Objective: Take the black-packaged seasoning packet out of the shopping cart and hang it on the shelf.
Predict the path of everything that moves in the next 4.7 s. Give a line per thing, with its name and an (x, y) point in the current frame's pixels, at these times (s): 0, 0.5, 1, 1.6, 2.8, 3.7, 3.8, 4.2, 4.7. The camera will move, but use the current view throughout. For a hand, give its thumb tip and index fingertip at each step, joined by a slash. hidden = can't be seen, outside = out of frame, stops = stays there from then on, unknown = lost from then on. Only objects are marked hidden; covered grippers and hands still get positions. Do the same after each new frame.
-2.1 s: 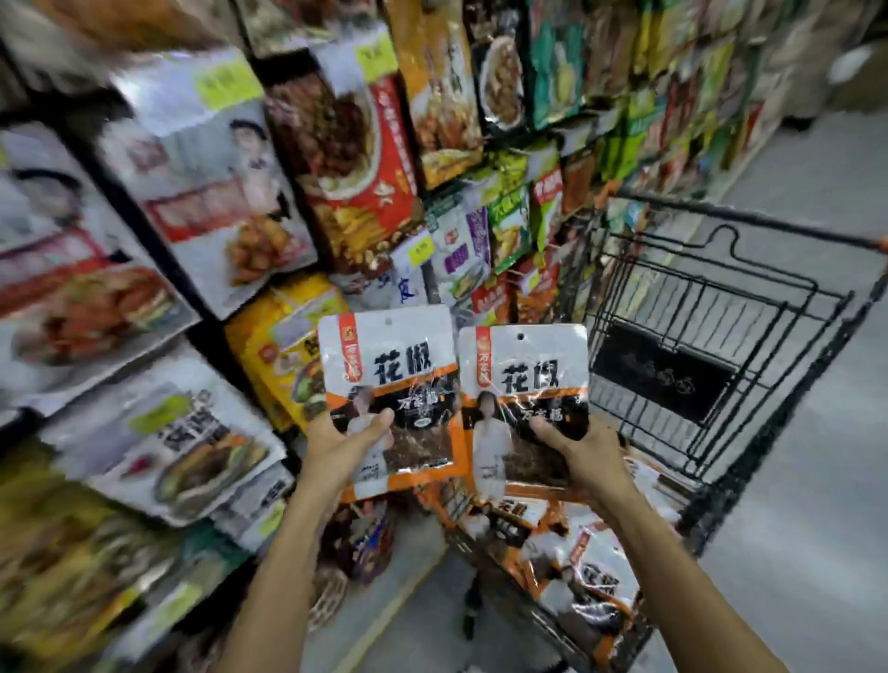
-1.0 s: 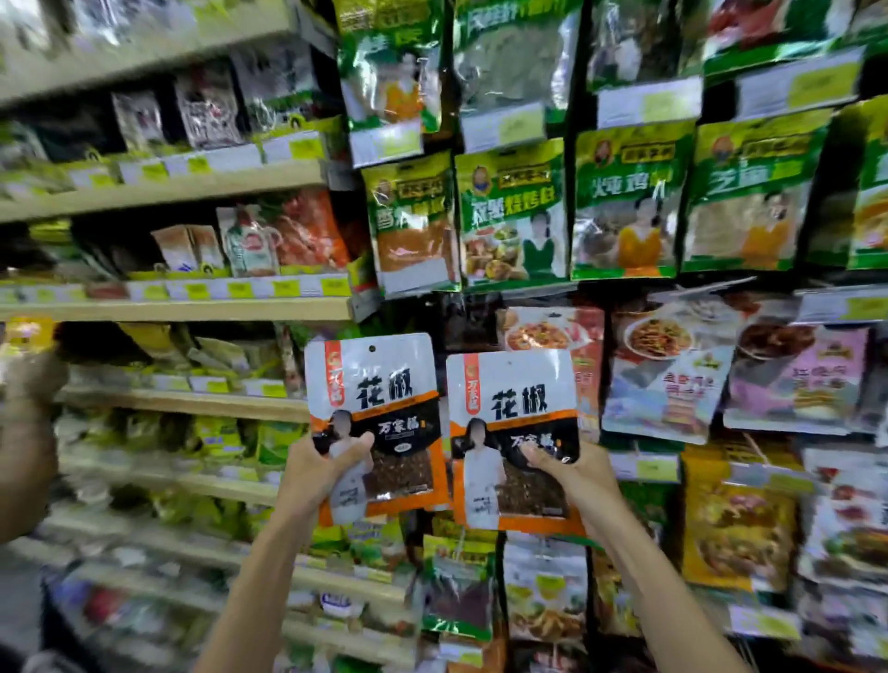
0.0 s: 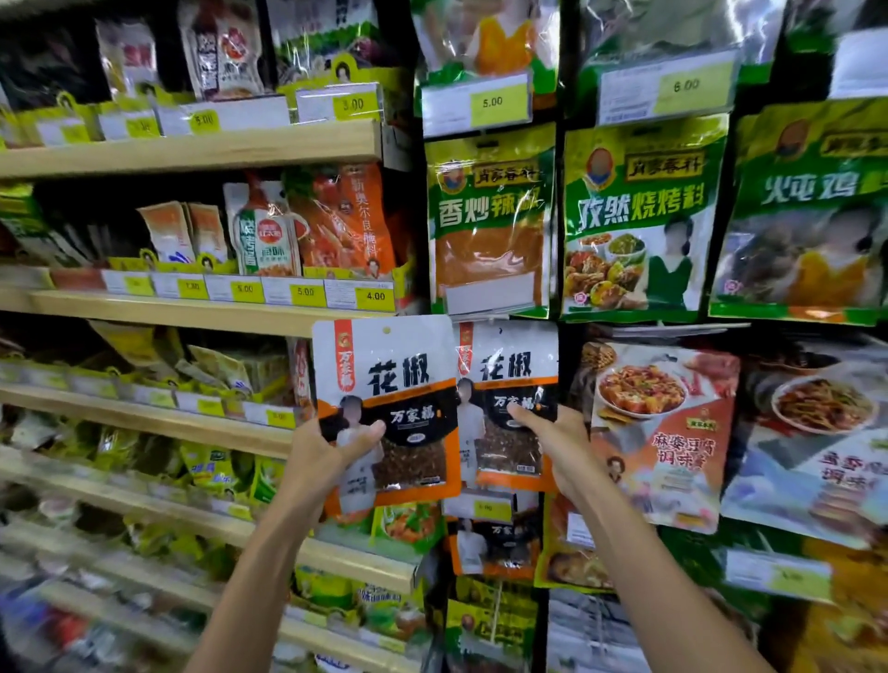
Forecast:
white, black and orange peppercorn packet: (504, 405) (518, 374) hidden hidden hidden hidden hidden hidden hidden
white, black and orange peppercorn packet: (387, 411) (419, 408) (487, 423) (494, 404) (509, 361) stops
left hand: (383, 423)/(363, 434) (411, 425)/(391, 439) (475, 425)/(467, 413) (381, 327)/(382, 307) (465, 411)/(471, 395) outside outside outside outside
right hand: (507, 400)/(516, 399) (533, 401)/(548, 402) (512, 425)/(512, 419) (514, 397)/(515, 398) (574, 434)/(571, 429) unknown

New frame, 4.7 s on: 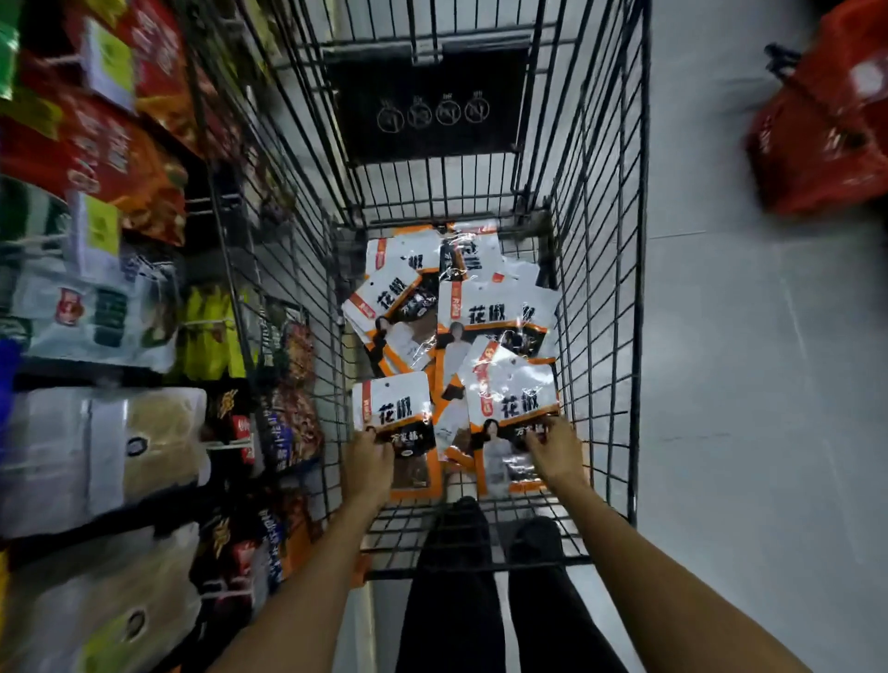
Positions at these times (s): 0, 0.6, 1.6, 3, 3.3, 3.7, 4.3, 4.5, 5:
white, black and orange peppercorn packet: (513, 427) (507, 429) (510, 387) hidden hidden hidden hidden hidden hidden
white, black and orange peppercorn packet: (397, 434) (410, 432) (383, 409) hidden hidden hidden hidden hidden hidden
left hand: (384, 442)/(380, 436) (418, 438)/(370, 433) (384, 415)/(371, 428) unknown
right hand: (529, 434)/(530, 430) (506, 443)/(558, 426) (513, 394)/(525, 395) unknown

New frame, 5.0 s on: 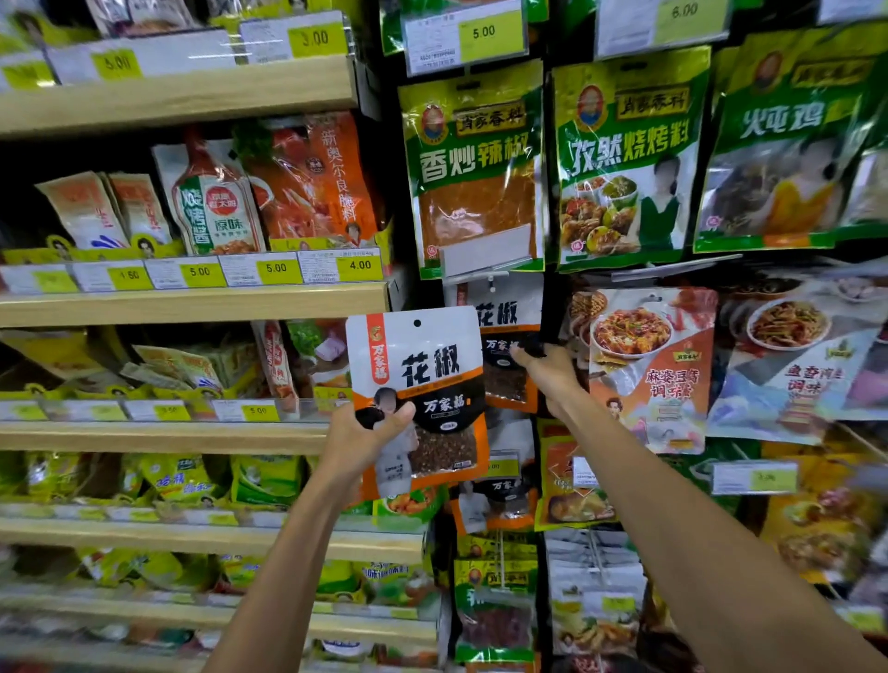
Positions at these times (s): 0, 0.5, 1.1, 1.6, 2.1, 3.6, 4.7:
white, black and orange peppercorn packet: (499, 340) (487, 290) (487, 290) hidden hidden hidden hidden
white, black and orange peppercorn packet: (418, 400) (482, 405) (497, 372) (485, 356) (483, 337) hidden hidden
left hand: (415, 404)/(373, 430) (486, 405)/(472, 407) (381, 288)/(376, 267) (376, 296)/(368, 274) (377, 296)/(369, 276) outside outside
right hand: (509, 346)/(520, 343) (512, 382)/(507, 388) (524, 357)/(522, 365) (515, 341)/(513, 351) (508, 319)/(512, 327) outside outside

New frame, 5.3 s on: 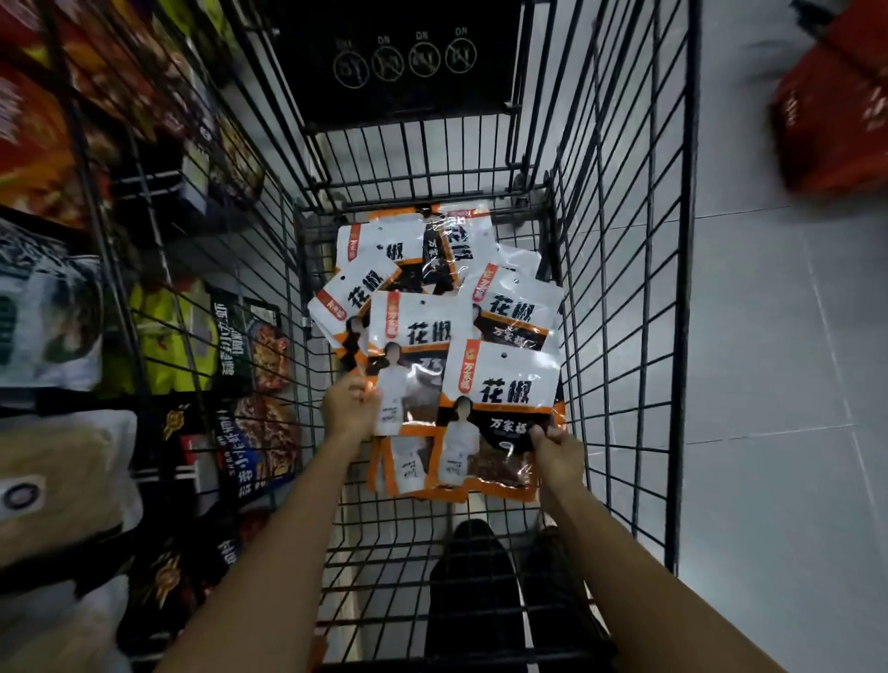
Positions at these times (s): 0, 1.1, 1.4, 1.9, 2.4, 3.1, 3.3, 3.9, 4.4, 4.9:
white, black and orange peppercorn packet: (494, 419) (492, 400) (491, 385) outside hidden hidden hidden hidden hidden hidden
white, black and orange peppercorn packet: (413, 361) (390, 390) (357, 391) outside hidden hidden hidden hidden hidden hidden
left hand: (376, 392)/(376, 393) (394, 389)/(375, 381) (355, 374)/(339, 388) outside unknown
right hand: (531, 430)/(527, 435) (502, 400)/(508, 390) (498, 374)/(510, 372) (504, 548)/(513, 518) unknown

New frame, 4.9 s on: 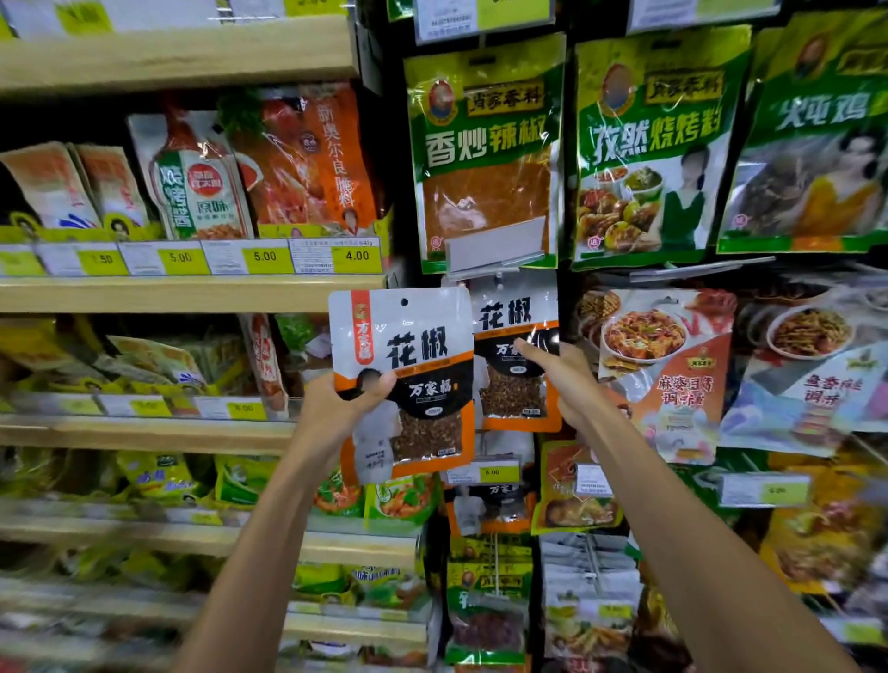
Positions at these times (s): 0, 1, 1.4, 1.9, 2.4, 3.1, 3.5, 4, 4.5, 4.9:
white, black and orange peppercorn packet: (511, 351) (496, 283) (496, 283) hidden hidden hidden hidden hidden hidden hidden
white, black and orange peppercorn packet: (404, 382) (494, 396) (500, 384) (491, 356) (491, 332) (501, 314) stops
left hand: (395, 379)/(389, 361) (471, 373)/(470, 371) (354, 281)/(351, 262) (355, 289)/(353, 269) (357, 293)/(352, 271) (657, 531)/(665, 540) outside outside outside outside
right hand: (513, 336)/(527, 333) (533, 371)/(526, 383) (537, 354)/(529, 368) (524, 329)/(520, 345) (520, 308)/(526, 315) (781, 631)/(756, 636) outside outside outside outside

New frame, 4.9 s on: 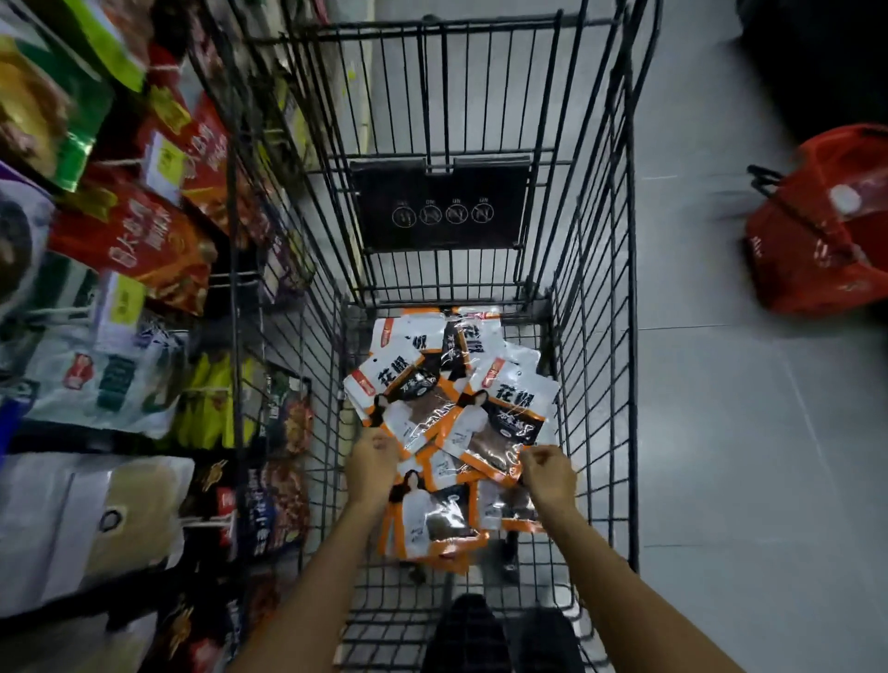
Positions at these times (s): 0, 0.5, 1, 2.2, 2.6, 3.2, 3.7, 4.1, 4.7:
white, black and orange peppercorn packet: (499, 419) (496, 416) (499, 416) (490, 434) hidden hidden hidden hidden hidden
white, black and orange peppercorn packet: (401, 395) (404, 395) (400, 395) (166, 596) hidden hidden hidden hidden hidden
left hand: (391, 433)/(394, 439) (404, 392)/(379, 403) (402, 403)/(369, 407) (136, 624)/(140, 593) unknown
right hand: (527, 450)/(525, 453) (504, 432)/(533, 439) (504, 428)/(517, 432) (510, 450)/(515, 438) unknown

